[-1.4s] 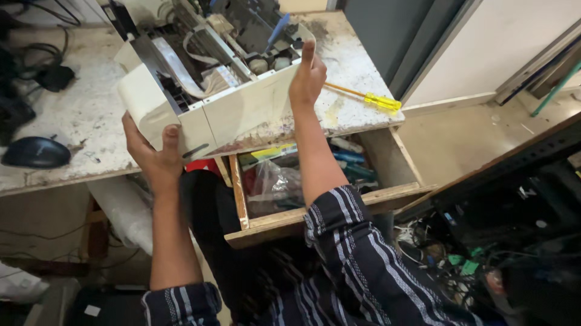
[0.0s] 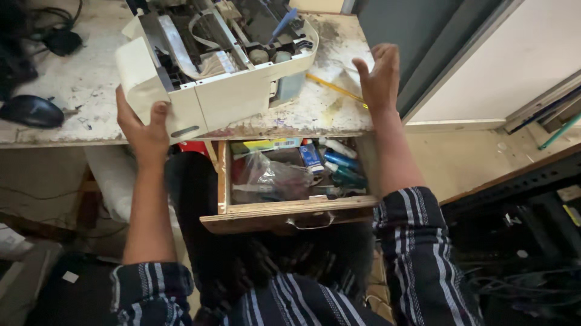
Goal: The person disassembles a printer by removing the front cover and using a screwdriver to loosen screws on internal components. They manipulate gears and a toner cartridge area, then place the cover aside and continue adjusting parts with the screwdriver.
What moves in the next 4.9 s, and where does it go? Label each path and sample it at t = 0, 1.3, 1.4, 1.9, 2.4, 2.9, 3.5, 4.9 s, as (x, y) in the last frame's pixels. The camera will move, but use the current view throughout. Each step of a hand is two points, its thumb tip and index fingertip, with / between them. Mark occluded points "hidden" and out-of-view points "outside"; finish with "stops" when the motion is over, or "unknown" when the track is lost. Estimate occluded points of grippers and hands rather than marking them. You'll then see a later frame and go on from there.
opened beige printer: (216, 62) (244, 83) stops
grey-blue waste ink box: (290, 87) (314, 106) (315, 104) (317, 105) (356, 79) (353, 81) (347, 85) (347, 85)
beige plastic printer cover: (241, 98) (280, 126) (283, 125) (286, 127) (281, 126) (279, 126) (267, 135) (258, 145)
left hand: (164, 101)/(136, 80) (231, 129)/(205, 116) (235, 127)/(210, 115) (240, 129)/(215, 117) (233, 130)/(209, 116) (234, 127)/(201, 112) (236, 135)/(235, 126) (227, 140)/(230, 130)
right hand: (350, 56)/(378, 55) (310, 115)/(322, 107) (312, 114)/(325, 107) (313, 119)/(334, 114) (360, 97)/(370, 89) (359, 95)/(371, 82) (257, 125)/(252, 119) (258, 131)/(248, 129)

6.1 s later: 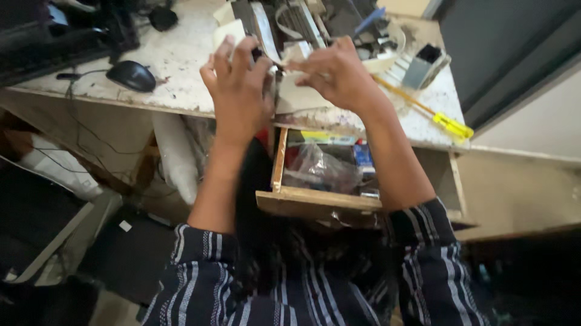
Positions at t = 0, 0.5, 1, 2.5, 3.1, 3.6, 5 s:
beige plastic printer cover: (304, 93) (292, 90) (293, 90) (329, 100) (325, 92) (312, 83) (309, 78)
left hand: (268, 77)/(268, 63) (258, 74)/(253, 64) (260, 88)/(268, 76) (279, 118)/(286, 108) (279, 90)/(274, 67) (277, 83)/(272, 63) (276, 65)/(271, 56)
right hand: (302, 78)/(290, 68) (282, 74)/(278, 58) (288, 80)/(286, 69) (281, 96)/(306, 88) (285, 87)/(305, 77) (314, 66)/(333, 37) (363, 82)/(368, 59)

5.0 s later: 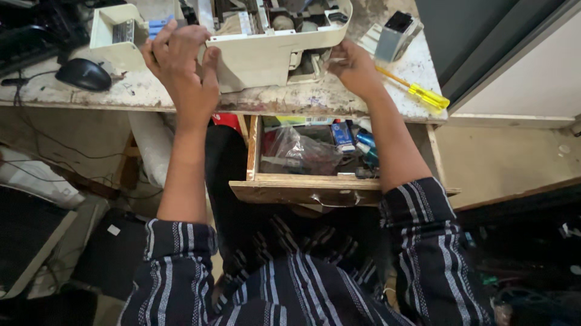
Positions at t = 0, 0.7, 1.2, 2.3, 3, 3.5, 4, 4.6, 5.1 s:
beige plastic printer cover: (263, 59) (262, 60) (263, 62) (264, 63) (264, 61) (264, 62) (266, 62) (279, 69) (389, 34)
left hand: (217, 48)/(212, 39) (214, 48)/(208, 37) (222, 51)/(214, 45) (220, 52)/(218, 37) (219, 49)/(213, 39) (220, 43)/(216, 37) (221, 43)/(218, 32) (225, 48)/(225, 42) (216, 46)/(216, 36)
right hand: (319, 58)/(322, 33) (328, 53)/(332, 53) (308, 87)/(309, 72) (322, 53)/(325, 36) (317, 92)/(312, 73) (317, 89)/(318, 77) (327, 53)/(350, 9) (348, 54)/(360, 25) (473, 18)/outside

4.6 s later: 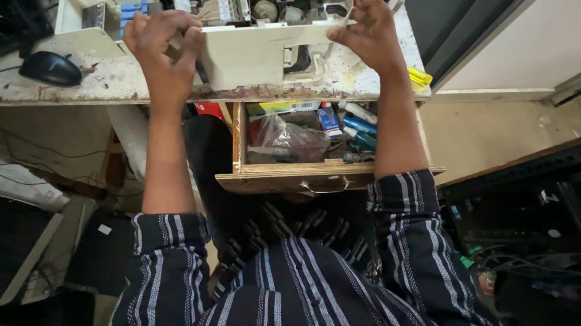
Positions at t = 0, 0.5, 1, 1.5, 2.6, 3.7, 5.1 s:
beige plastic printer cover: (259, 53) (378, 10) outside (401, 1) outside stops
left hand: (199, 32)/(199, 25) (190, 31)/(188, 20) (187, 37)/(188, 30) (187, 42)/(187, 37) (188, 31)/(191, 28) (213, 35)/(185, 15) outside
right hand: (329, 33)/(340, 2) outside outside (399, 3)/outside (326, 15)/(329, 20) (322, 38)/(333, 48) (325, 35)/(332, 42)

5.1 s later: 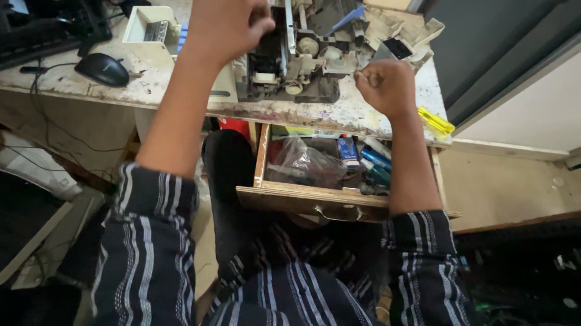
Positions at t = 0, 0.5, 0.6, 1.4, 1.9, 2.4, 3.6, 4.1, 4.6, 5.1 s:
long yellow screwdriver: (428, 118) (428, 118) (389, 96) (396, 148) (323, 164) (315, 162) (308, 179) (301, 182) (286, 166) (307, 174)
left hand: (272, 21)/(261, 15) (238, 38)/(235, 34) (236, 33)/(231, 30) (245, 49)/(239, 48) (273, 102)/(268, 92) (283, 92)/(271, 64) (286, 114)/(297, 96) (290, 116)/(300, 108) (287, 101)/(295, 91) (304, 126)/(312, 117)
right hand: (360, 75)/(366, 81) (366, 75)/(374, 75) (390, 85)/(396, 77) (427, 183)/(417, 168) (343, 208)/(340, 184) (337, 209)/(333, 184) (336, 209)/(322, 194) (314, 318)/(303, 259) (269, 255)/(302, 244) (293, 262)/(317, 236)

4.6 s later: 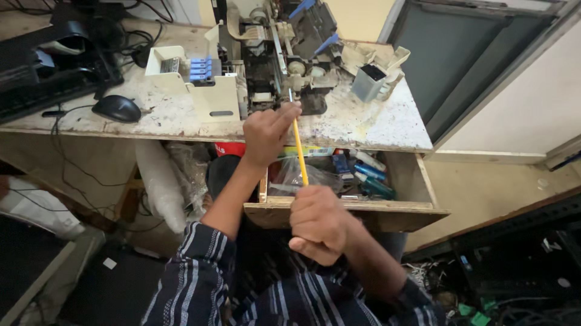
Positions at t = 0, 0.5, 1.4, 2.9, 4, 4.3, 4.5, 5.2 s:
long yellow screwdriver: (301, 163) (319, 163) (320, 153) (341, 159) (322, 159) (330, 161) stops
left hand: (291, 118)/(297, 110) (308, 137)/(314, 128) (312, 131)/(316, 122) (318, 138)/(329, 121) (314, 141)/(326, 127) (320, 137)/(325, 120) (312, 137)/(321, 124) (320, 134)/(311, 128)
right hand: (292, 243)/(319, 235) (316, 240)/(332, 223) (302, 228)/(335, 213) (348, 221)/(357, 196) (346, 243)/(339, 226) (382, 227)/(344, 221) (372, 249)/(344, 214) (336, 241)/(355, 224)

